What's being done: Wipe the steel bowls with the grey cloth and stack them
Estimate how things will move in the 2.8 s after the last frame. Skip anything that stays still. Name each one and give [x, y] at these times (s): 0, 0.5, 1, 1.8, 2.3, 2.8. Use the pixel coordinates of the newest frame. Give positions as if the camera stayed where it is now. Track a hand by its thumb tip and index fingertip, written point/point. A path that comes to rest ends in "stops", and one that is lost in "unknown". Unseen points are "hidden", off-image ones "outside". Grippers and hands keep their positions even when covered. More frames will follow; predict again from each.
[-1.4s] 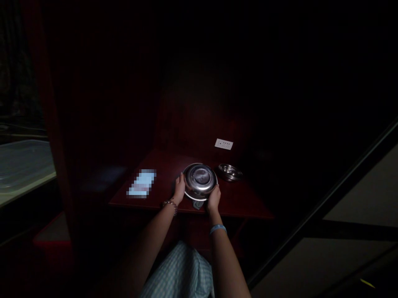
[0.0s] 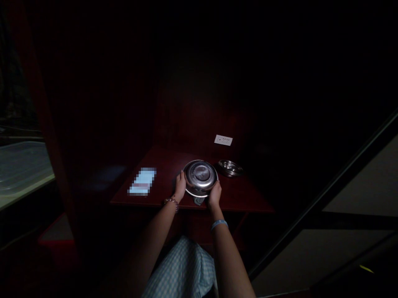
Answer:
steel bowl: [200, 177] [200, 177] [199, 177] [204, 179] [223, 168] [221, 178]
left hand: [184, 167]/[188, 173] [183, 168]/[188, 174] [183, 167]/[187, 174] [186, 168]/[194, 172] [198, 174]/[201, 181] [207, 195]/[209, 196]
right hand: [217, 179]/[210, 178] [217, 180]/[210, 178] [217, 180]/[210, 180] [222, 178]/[214, 176] [221, 173]/[223, 175] [220, 190]/[223, 194]

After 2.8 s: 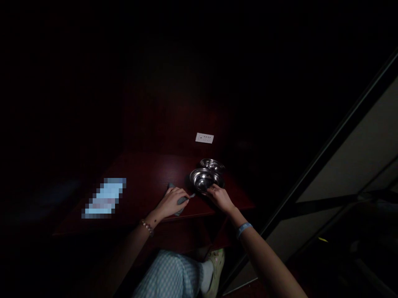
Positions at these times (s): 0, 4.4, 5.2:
steel bowl: [202, 180] [208, 184] [209, 184]
steel bowl: [213, 166] [209, 189] [209, 188]
right hand: [202, 193]/[205, 196] [219, 188]/[223, 192] [220, 186]/[221, 189]

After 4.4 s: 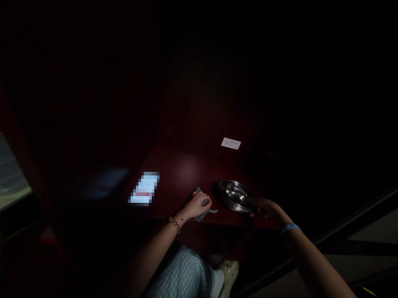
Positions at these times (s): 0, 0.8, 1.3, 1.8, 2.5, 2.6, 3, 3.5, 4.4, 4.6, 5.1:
steel bowl: [234, 195] [236, 194] [236, 194] [235, 186] [243, 177] stops
steel bowl: [234, 199] [234, 198] [231, 197] [231, 189] [242, 183] [242, 183] [242, 183] hidden hidden hidden hidden
grey cloth: [202, 206] [200, 207] [199, 205] [221, 208] [237, 197] [239, 197] [244, 198] [250, 199] [248, 193] stops
left hand: [211, 202]/[210, 205] [210, 202]/[209, 207] [194, 214]/[195, 201] [224, 221]/[221, 205] [242, 209]/[239, 195] [243, 208]/[240, 196] [221, 205]/[217, 192] [204, 199]/[199, 188] stops
right hand: [244, 200]/[249, 206] [246, 198]/[245, 201] [243, 197]/[233, 204] [240, 190]/[231, 193] [250, 197]/[251, 193] [249, 202]/[245, 198] [244, 203]/[247, 199] [233, 189]/[246, 184] [234, 191]/[244, 183] stops

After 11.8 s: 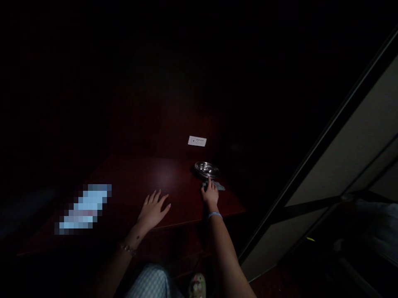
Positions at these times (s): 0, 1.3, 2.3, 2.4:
left hand: [168, 204]/[167, 195] [170, 202]/[168, 193] [94, 223]/[86, 204] [98, 221]/[83, 201]

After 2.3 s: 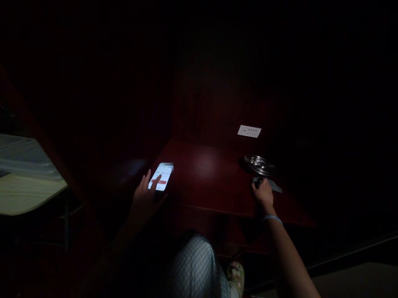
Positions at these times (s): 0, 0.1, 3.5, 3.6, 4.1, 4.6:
grey cloth: [270, 185] [270, 186] [279, 155] [266, 166] [263, 164] [262, 163]
right hand: [252, 182]/[259, 180] [253, 183]/[259, 181] [282, 159]/[282, 155] [263, 164]/[261, 164] [260, 168]/[256, 167] [249, 184]/[260, 179]

